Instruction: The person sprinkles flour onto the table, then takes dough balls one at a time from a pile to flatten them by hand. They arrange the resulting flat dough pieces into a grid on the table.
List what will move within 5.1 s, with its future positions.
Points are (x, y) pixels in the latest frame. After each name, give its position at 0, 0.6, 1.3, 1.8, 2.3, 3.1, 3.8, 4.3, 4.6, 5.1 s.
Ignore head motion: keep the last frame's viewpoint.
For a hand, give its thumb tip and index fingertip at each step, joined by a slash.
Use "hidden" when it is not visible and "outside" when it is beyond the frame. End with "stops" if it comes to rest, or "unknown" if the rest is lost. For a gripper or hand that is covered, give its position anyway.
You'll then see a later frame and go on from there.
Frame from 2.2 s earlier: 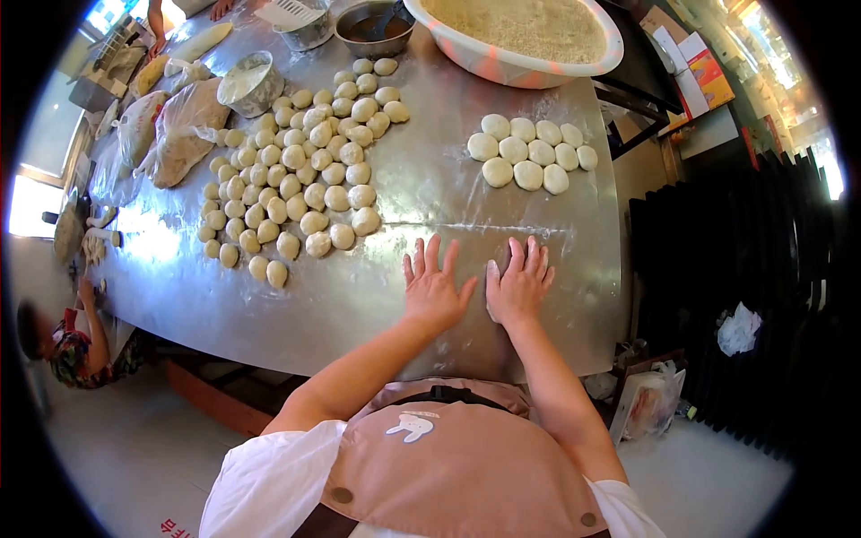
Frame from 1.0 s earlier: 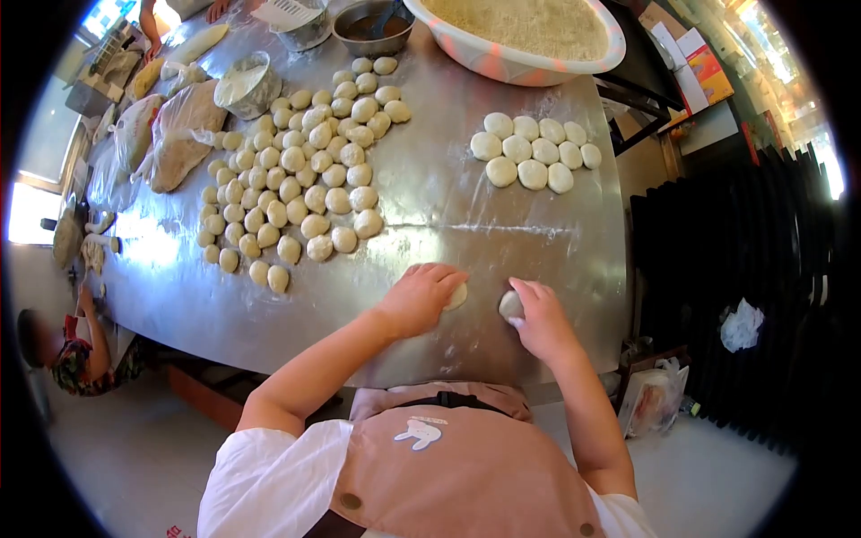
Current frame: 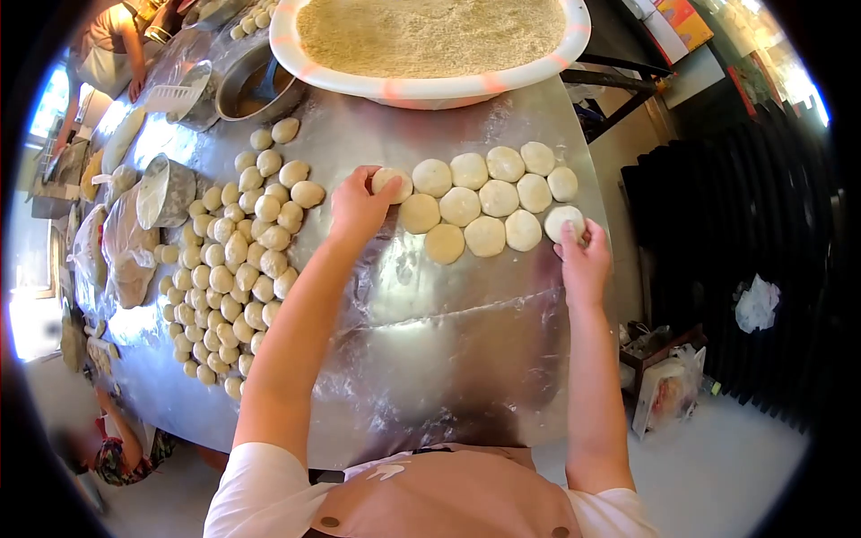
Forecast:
dough piece: (294, 350) (294, 350) (294, 350) (294, 350) (294, 350) (291, 351) (325, 364) hidden hidden hidden
dough piece: (309, 336) (309, 336) (309, 336) (309, 336) (309, 336) (320, 345) (460, 390) (464, 395) (431, 400) (438, 401)
left hand: (394, 183)/(377, 171) (392, 195)/(383, 168) (393, 197)/(378, 168) (378, 302)/(359, 260) (314, 383)/(294, 362) (303, 368)/(289, 349) (342, 369)/(326, 361) (390, 402)/(373, 397) (386, 410)/(372, 406) (387, 388)/(361, 353)
right hand: (560, 230)/(579, 221) (548, 249)/(572, 215) (550, 243)/(570, 207) (554, 187)/(579, 157) (497, 207)/(514, 167) (319, 360)/(313, 337) (446, 399)/(457, 389) (451, 400)/(463, 394) (425, 404)/(435, 401) (429, 363)/(453, 340)

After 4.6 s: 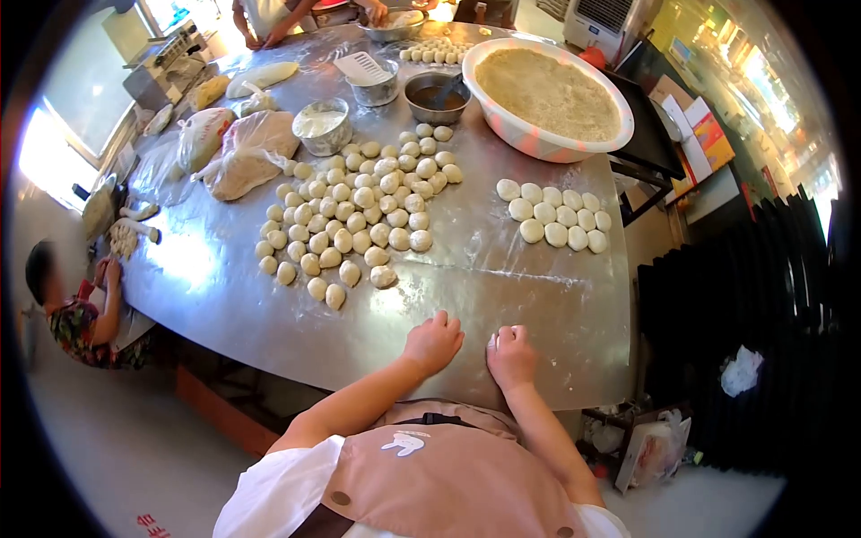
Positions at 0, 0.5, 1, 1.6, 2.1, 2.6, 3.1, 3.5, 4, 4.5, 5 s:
dough piece: hidden hidden hidden (445, 322) (447, 326) (449, 330) (454, 314) (462, 316) (467, 245) (490, 212) (498, 205)
dough piece: (496, 339) (500, 342) (504, 345) (504, 331) (501, 334) (497, 337) (503, 320) (498, 324) (503, 262) (505, 232) (508, 225)
left hand: (462, 335)/(451, 330) (474, 311)/(459, 284) (464, 324)/(467, 303) (453, 350)/(456, 336) (475, 305)/(454, 274) (449, 327)/(455, 307) (449, 336)/(445, 310) (461, 325)/(455, 303) (470, 247)/(461, 234) (491, 222)/(480, 201) (494, 212)/(487, 196)
right hand: (494, 338)/(502, 336) (505, 305)/(525, 293) (506, 322)/(516, 305) (501, 353)/(507, 342) (492, 297)/(513, 279) (498, 335)/(494, 317) (509, 340)/(518, 324) (494, 330)/(511, 311) (497, 265)/(511, 249) (495, 246)/(514, 231) (496, 235)/(509, 229)

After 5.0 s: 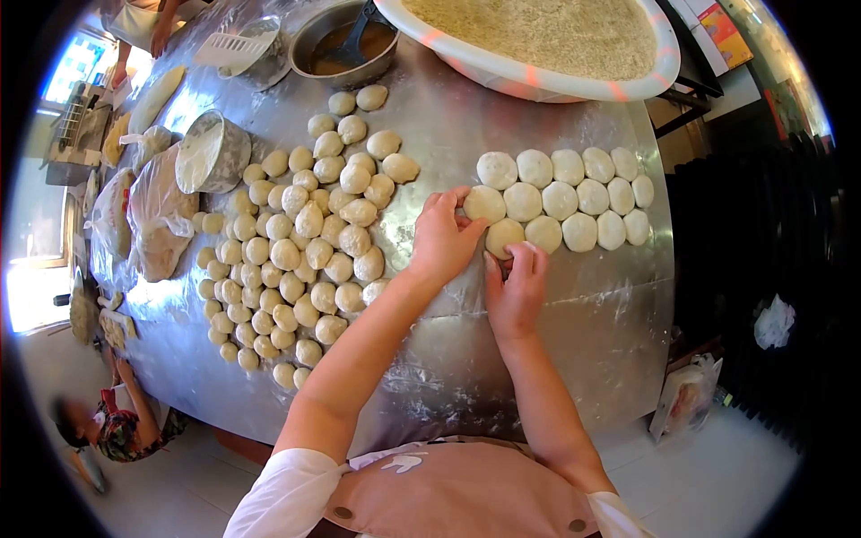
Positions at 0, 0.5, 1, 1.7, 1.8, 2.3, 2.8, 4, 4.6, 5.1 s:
bunch of dough balls: hidden (362, 187) (370, 177) (397, 250) (397, 262) (398, 274) (349, 385) (349, 376) stops
dough piece: hidden hidden hidden hidden hidden hidden hidden (465, 420) (539, 390) (549, 391)
left hand: (480, 222)/(464, 191) (460, 235)/(446, 207) (377, 216)/(351, 167) (377, 280)/(379, 235) (376, 299)/(372, 244) (391, 305)/(361, 251) (338, 414)/(339, 374) (398, 443)/(397, 437) (485, 379)/(476, 377) (498, 355)/(466, 319)
right hand: (489, 259)/(507, 247) (473, 277)/(496, 236) (416, 201)/(393, 150) (389, 277)/(380, 230) (387, 273)/(387, 237) (362, 242)/(378, 237) (339, 386)/(348, 356) (474, 411)/(456, 408) (540, 387)/(547, 388) (564, 347)/(585, 327)

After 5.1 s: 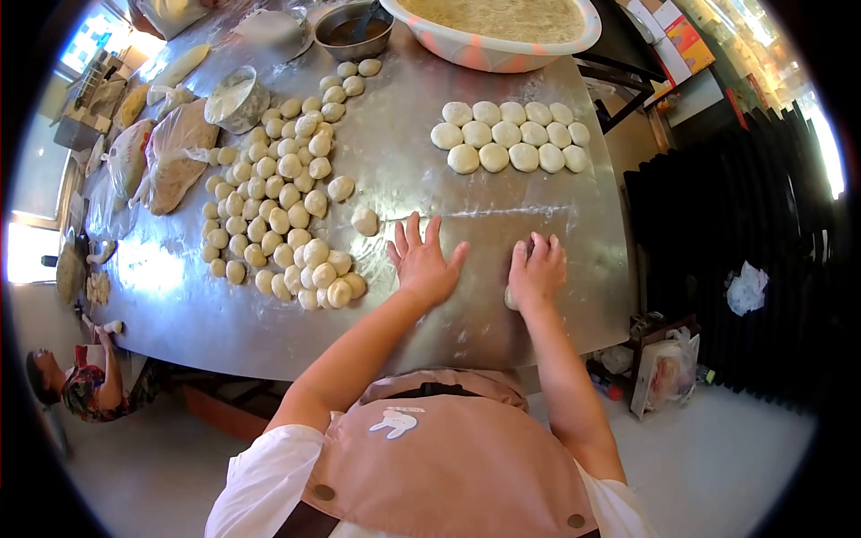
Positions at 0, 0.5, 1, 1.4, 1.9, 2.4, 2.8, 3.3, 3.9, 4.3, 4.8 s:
dough piece: hidden hidden (442, 289) (444, 282) (445, 286) (446, 289) (444, 265) (468, 258) (418, 111) (429, 114) (429, 115)
dough piece: (513, 297) (508, 301) (516, 308) (516, 294) (507, 296) (513, 300) (511, 286) (508, 269) (425, 170) (430, 163) (430, 156)
left hand: (461, 247)/(432, 219) (464, 253)/(448, 222) (437, 301)/(447, 279) (455, 248)/(442, 231) (472, 241)/(451, 210) (441, 294)/(452, 274) (441, 279)/(423, 248) (472, 268)/(471, 251) (425, 113)/(415, 108) (424, 113)/(422, 104) (412, 116)/(410, 119)
right hand: (520, 247)/(538, 235) (510, 256)/(532, 236) (516, 310)/(515, 288) (527, 258)/(540, 247) (510, 248)/(535, 230) (516, 309)/(515, 283) (519, 298)/(541, 277) (505, 279)/(510, 260) (423, 185)/(438, 164) (420, 194)/(436, 170) (418, 188)/(426, 175)

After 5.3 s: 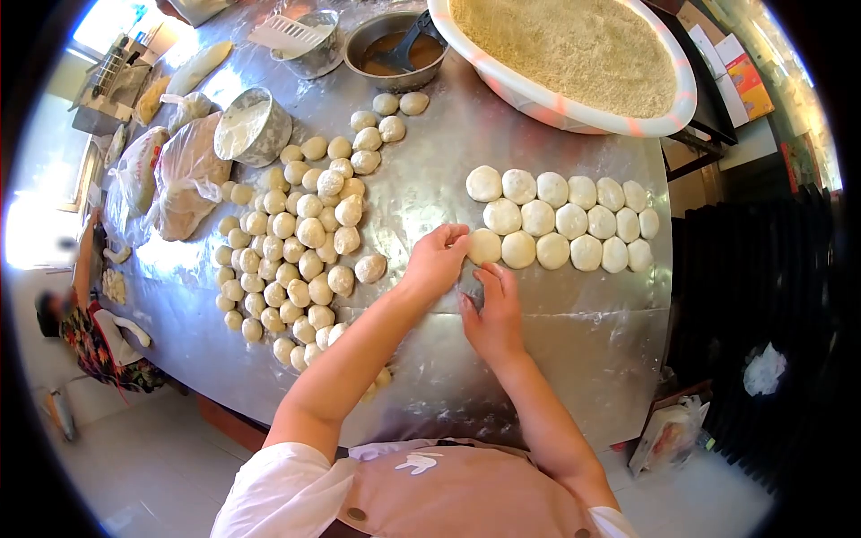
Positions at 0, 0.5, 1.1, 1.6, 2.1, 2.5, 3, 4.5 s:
dough piece: hidden hidden hidden (356, 402) (402, 437) hidden hidden (484, 410)
dough piece: hidden hidden (390, 327) (471, 378) (528, 411) (529, 404) (540, 412) (542, 397)
left hand: (465, 239)/(463, 233) (416, 306)/(409, 281) (378, 400)/(359, 372) (373, 410)/(365, 401) (384, 418)/(412, 416) (490, 398)/(483, 395) (501, 376)/(485, 347) (503, 377)/(487, 349)
right hand: (465, 295)/(480, 272) (471, 223)/(492, 183) (387, 342)/(390, 316) (468, 372)/(467, 365) (539, 400)/(526, 407) (530, 404)/(537, 404) (552, 389)/(565, 372) (552, 376)/(573, 359)

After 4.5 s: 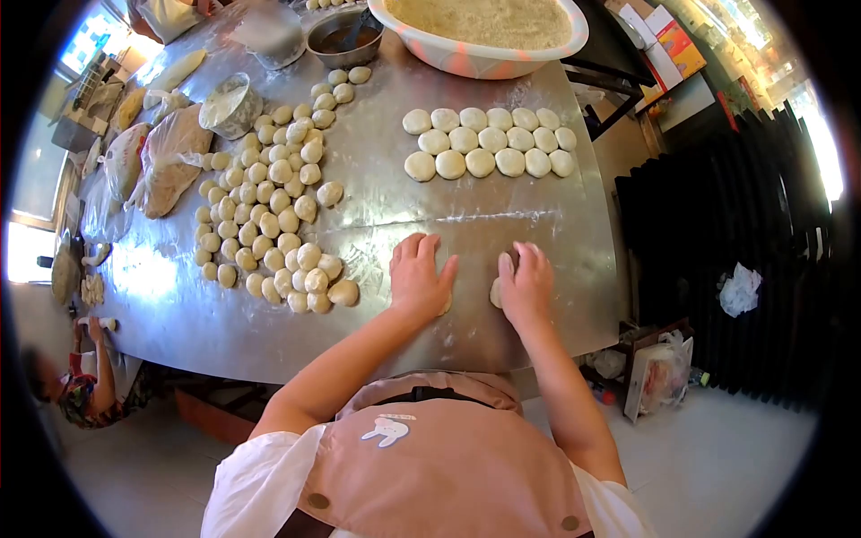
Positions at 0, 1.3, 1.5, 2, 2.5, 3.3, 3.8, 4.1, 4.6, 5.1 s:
dough piece: (443, 303) (411, 287) (417, 285) (375, 164) (403, 144) stops
dough piece: (499, 292) (503, 289) (499, 288) (488, 270) (455, 249) (386, 179) (390, 169) stops
left hand: (454, 265)/(435, 242) (427, 318)/(397, 275) (443, 303)/(409, 267) (395, 166)/(363, 153) (397, 144)/(384, 140) (388, 199)/(368, 171) (396, 183)/(372, 166) (391, 130)/(367, 120) (365, 121)/(368, 125) (322, 297)/(323, 267)
right hand: (502, 263)/(518, 248) (491, 315)/(513, 285) (479, 302)/(510, 274) (473, 279)/(497, 251) (447, 266)/(462, 231) (400, 232)/(407, 202) (428, 234)/(429, 216) (427, 236)/(428, 220) (424, 243)/(426, 224) (348, 318)/(338, 286)

